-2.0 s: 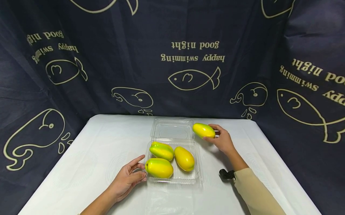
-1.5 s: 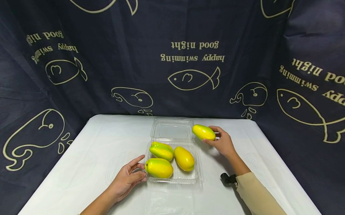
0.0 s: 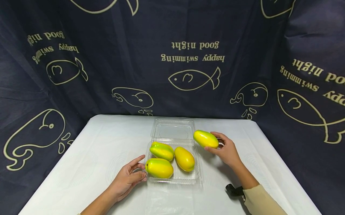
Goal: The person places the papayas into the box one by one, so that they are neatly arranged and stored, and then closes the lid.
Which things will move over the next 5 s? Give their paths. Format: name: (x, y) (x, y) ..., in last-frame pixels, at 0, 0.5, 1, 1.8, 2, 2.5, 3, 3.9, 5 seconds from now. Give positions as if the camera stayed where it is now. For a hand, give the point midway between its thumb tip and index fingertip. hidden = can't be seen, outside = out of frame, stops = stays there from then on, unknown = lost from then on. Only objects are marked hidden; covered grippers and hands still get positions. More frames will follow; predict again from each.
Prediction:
yellow-green papaya: (206, 139) (205, 141) (205, 144) (204, 149) (202, 151) (200, 152) (197, 154) (190, 158) (184, 163)
right hand: (209, 141) (209, 143) (209, 146) (208, 150) (207, 152) (204, 155) (202, 156) (195, 160) (189, 165)

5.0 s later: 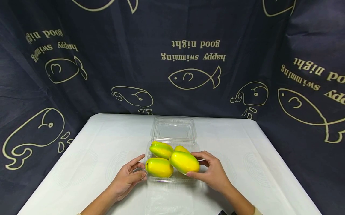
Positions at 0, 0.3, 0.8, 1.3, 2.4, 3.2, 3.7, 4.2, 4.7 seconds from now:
right hand: (189, 165) (187, 165) (185, 168) (186, 167) (187, 169) (187, 170) (187, 170) (188, 168) (190, 156)

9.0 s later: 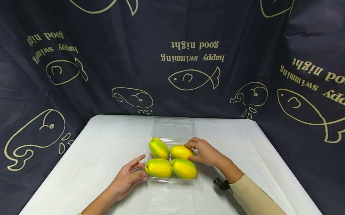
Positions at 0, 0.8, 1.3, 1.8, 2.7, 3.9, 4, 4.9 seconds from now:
left hand: (145, 166) (145, 166) (145, 165) (144, 163) (143, 141) (150, 138) stops
right hand: (186, 154) (185, 153) (185, 153) (188, 149) (194, 136) (198, 138) stops

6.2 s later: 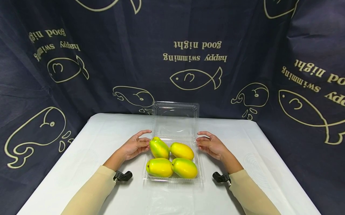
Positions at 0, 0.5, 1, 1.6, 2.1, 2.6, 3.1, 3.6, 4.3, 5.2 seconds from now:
clear plastic clamshell box: (174, 147) (174, 147) (175, 149) (174, 155) (174, 158) (174, 159) stops
left hand: (150, 137) (151, 139) (151, 140) (151, 141) (150, 142) (150, 142) (150, 144) (148, 146) (146, 160) (146, 171)
right hand: (198, 139) (197, 140) (198, 141) (199, 142) (200, 143) (199, 142) (198, 144) (201, 144) (203, 160) (202, 171)

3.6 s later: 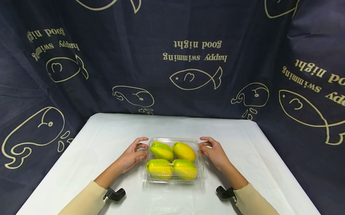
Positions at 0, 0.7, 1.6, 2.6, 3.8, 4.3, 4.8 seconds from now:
left hand: (148, 146) (146, 160) (146, 171) stops
right hand: (201, 144) (202, 160) (202, 171) (202, 175) stops

